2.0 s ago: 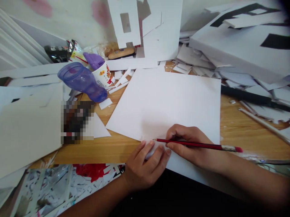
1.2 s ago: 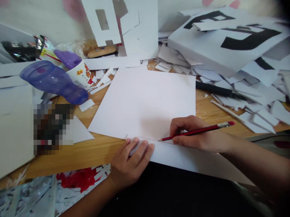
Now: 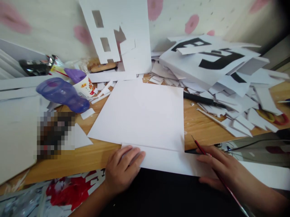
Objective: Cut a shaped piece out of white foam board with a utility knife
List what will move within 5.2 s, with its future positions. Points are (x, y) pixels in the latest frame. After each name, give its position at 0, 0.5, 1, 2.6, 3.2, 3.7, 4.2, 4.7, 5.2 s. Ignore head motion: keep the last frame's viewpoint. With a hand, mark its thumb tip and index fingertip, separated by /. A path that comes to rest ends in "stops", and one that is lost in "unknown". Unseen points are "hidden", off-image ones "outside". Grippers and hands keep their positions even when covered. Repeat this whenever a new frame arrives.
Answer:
white foam board sheet: (143, 116) (143, 116) (143, 116) (136, 117) (147, 116) (152, 116) (155, 113) (154, 114) (152, 118)
long white foam strip: (199, 166) (212, 133) (231, 66) (224, 94) (217, 93) stops
red pencil: (218, 176) (251, 148) (230, 81) (218, 95) (215, 128) (203, 129) (202, 129) (200, 131) (197, 131)
left hand: (138, 161)/(144, 154) (111, 148)/(109, 138) (99, 144)/(93, 132) (91, 138)/(83, 126) unknown
right hand: (203, 175)/(196, 160) (230, 144)/(224, 135) (210, 86)/(207, 74) (211, 93)/(214, 91) (199, 123)/(202, 112) (188, 127)/(193, 116) (187, 128)/(192, 118) (188, 129)/(189, 118) (186, 128)/(188, 119)

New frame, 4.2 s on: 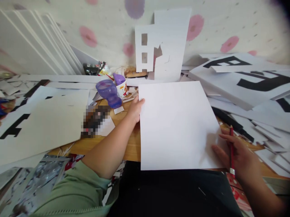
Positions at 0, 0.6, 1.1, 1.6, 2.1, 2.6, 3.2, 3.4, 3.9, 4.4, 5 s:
white foam board sheet: (177, 122) (175, 123) (173, 126) (169, 132) (160, 134) (156, 132) (156, 131) (159, 130) (168, 130) (174, 135) (172, 136)
long white foam strip: (254, 115) (254, 115) (254, 115) (254, 115) (254, 115) (258, 118) (282, 121) outside outside (262, 62) (262, 62)
red pencil: (232, 151) (229, 152) (226, 151) (227, 157) (227, 158) (260, 120) (265, 124) outside (283, 61) (265, 111) (222, 166)
left hand: (146, 99)/(145, 94) (146, 99)/(145, 95) (141, 95)/(142, 95) (136, 94)/(135, 94) (128, 91)/(128, 91) (127, 90)/(127, 90) (129, 96)/(128, 91) (129, 95)/(129, 90) (139, 97)/(136, 91) (144, 99)/(142, 94) (143, 101)/(141, 98)
right hand: (213, 145)/(219, 136) (215, 146)/(215, 135) (212, 145)/(214, 136) (212, 147)/(213, 139) (210, 149)/(209, 141) (256, 121)/(252, 113) (263, 118)/(255, 116) (289, 121)/(284, 119) (280, 60)/(269, 60) (244, 102)/(244, 93) (209, 179)/(206, 154)

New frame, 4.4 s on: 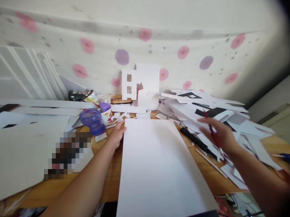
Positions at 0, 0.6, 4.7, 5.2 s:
white foam board sheet: (156, 162) (156, 163) (159, 155) (159, 155)
red pencil: (213, 134) (200, 190) hidden (200, 186)
left hand: (129, 126)/(127, 120) (128, 127)/(126, 124) (49, 152)/(48, 146) (111, 173)/(112, 163)
right hand: (201, 128)/(200, 121) (194, 210)/(185, 179) unknown

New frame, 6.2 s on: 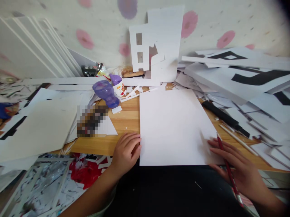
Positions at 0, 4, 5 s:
red pencil: (229, 169) (224, 161) (269, 107)
smartphone: (92, 121) (48, 114) (56, 113)
left hand: (139, 145)/(142, 140) (61, 118)/(24, 114) (149, 169)/(156, 155)
right hand: (211, 164)/(209, 150) (207, 160)/(208, 148) (251, 112)/(258, 110)

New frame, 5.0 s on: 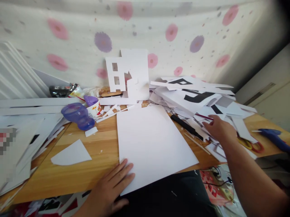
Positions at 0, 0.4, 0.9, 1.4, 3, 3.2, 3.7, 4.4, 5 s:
white foam board sheet: (150, 142) (150, 142) (150, 142) (151, 146) (139, 141) (136, 139) (142, 137) stops
red pencil: (206, 118) (207, 125) stops
black utility knife: (186, 127) (184, 124) (187, 143) (191, 173) (219, 155) (217, 155) (220, 158) (161, 155) (154, 155)
left hand: (127, 196)/(133, 177) (111, 150)/(110, 155) (128, 115)/(127, 111) (126, 116)/(122, 114) (105, 163)/(105, 156) (108, 163)/(108, 156) (114, 171)/(113, 165) (121, 188)/(122, 182) (121, 188)/(123, 182)
right hand: (201, 122)/(205, 120) (186, 128)/(184, 123) unknown

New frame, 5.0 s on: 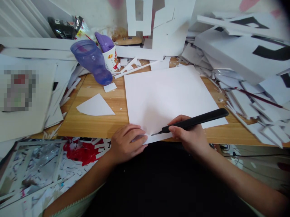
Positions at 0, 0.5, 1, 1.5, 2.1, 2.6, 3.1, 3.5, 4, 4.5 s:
black utility knife: (195, 121) (193, 122) (194, 124) (193, 123) (194, 122) (199, 120) (205, 118) (210, 116) (221, 114) (231, 113)
right hand: (167, 126)/(169, 127) (166, 128)/(169, 129) (166, 130)/(170, 130) (168, 130)/(171, 130) (172, 128)/(174, 129) (176, 127)/(179, 127) (183, 124)/(184, 123) (189, 122)/(189, 122) (199, 120)/(198, 120) (208, 118)/(207, 118)

